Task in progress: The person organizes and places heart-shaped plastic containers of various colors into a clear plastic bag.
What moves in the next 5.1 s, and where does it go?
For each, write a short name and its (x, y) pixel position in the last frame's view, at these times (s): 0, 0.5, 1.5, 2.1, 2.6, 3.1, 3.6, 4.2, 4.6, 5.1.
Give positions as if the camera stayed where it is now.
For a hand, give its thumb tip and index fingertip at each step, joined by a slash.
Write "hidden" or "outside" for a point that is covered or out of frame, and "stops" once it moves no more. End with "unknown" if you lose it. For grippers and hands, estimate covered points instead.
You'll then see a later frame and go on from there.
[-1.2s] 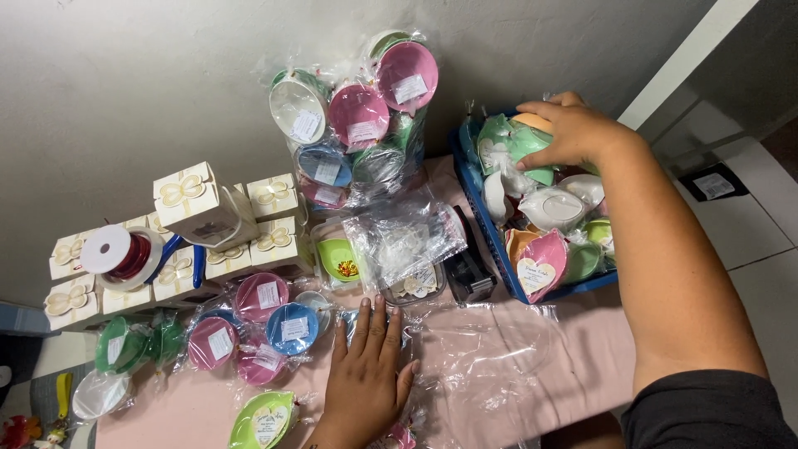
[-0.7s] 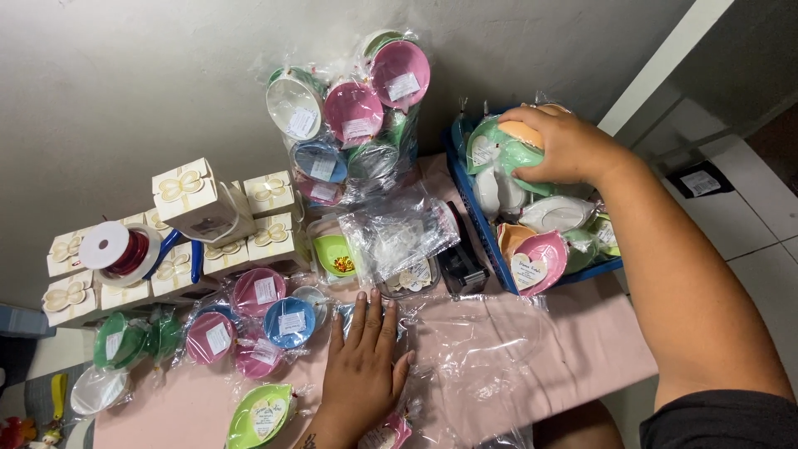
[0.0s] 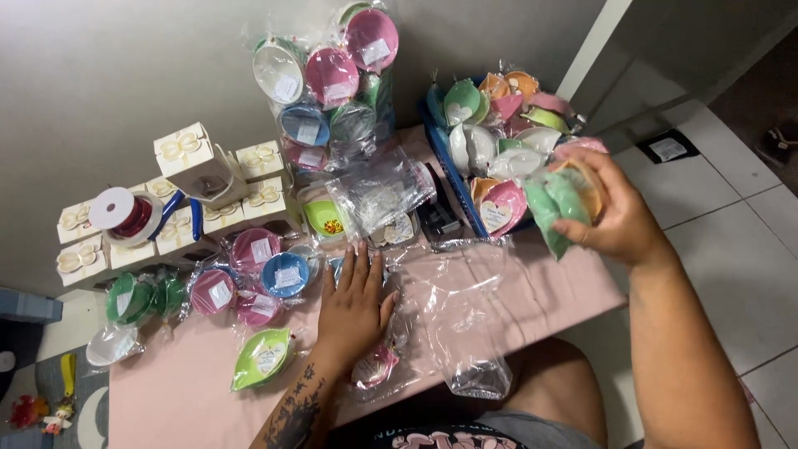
wrapped orange leaf-shaped dish: (583, 187) (539, 288) (532, 296) (321, 318) (275, 343) (267, 346) (280, 355) stops
wrapped green leaf-shaped dish: (565, 200) (523, 295) hidden (526, 321) (533, 300) (586, 299) (513, 319) (281, 329) (272, 332) (270, 333)
wrapped green leaf-shaped dish: (545, 215) (518, 303) hidden (516, 289) (516, 289) (516, 289) (516, 289) (516, 289) (537, 282) (547, 307)
left hand: (396, 294)/(378, 253) (398, 296)/(378, 256) (408, 319)/(407, 281) (289, 326)/(293, 317) (237, 349)/(230, 331) (245, 352)/(211, 333) (389, 388)/(373, 350) (264, 346)/(231, 320) (253, 345)/(234, 322) (252, 350)/(230, 326)
right hand: (556, 229)/(563, 157) (526, 309)/(529, 254) (557, 293)/(534, 249) (529, 298)/(520, 261) (516, 318)/(534, 275) (612, 279)/(582, 263) (540, 302)/(527, 283) (534, 296)/(541, 271) (541, 296)/(553, 253) (550, 336)/(578, 295)

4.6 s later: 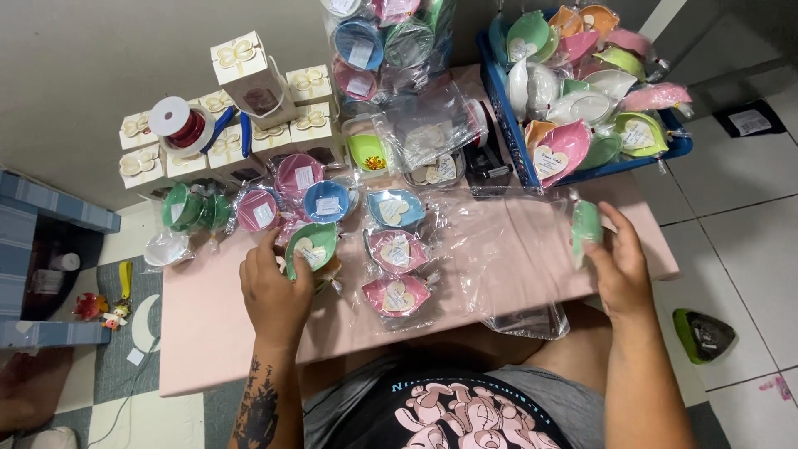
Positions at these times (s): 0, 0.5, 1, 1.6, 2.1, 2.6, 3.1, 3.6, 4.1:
wrapped green leaf-shaped dish: (585, 231) (596, 250) (587, 249) (486, 257) (498, 257) (476, 242) (516, 241) (502, 243) (451, 281)
left hand: (294, 256)/(278, 232) (295, 257)/(275, 232) (413, 300)/(409, 271) (391, 294)/(391, 259) (434, 247)/(410, 199) (426, 247)/(410, 204) (465, 306)/(455, 269) (436, 316)/(435, 289) (397, 328)/(388, 304)
right hand: (588, 245)/(607, 202) (594, 280)/(634, 240) (583, 274)/(604, 258) (514, 270)/(509, 247) (529, 273)/(514, 257) (507, 268)/(495, 250) (536, 266)/(535, 250) (538, 272)/(526, 253) (516, 226)/(485, 261)

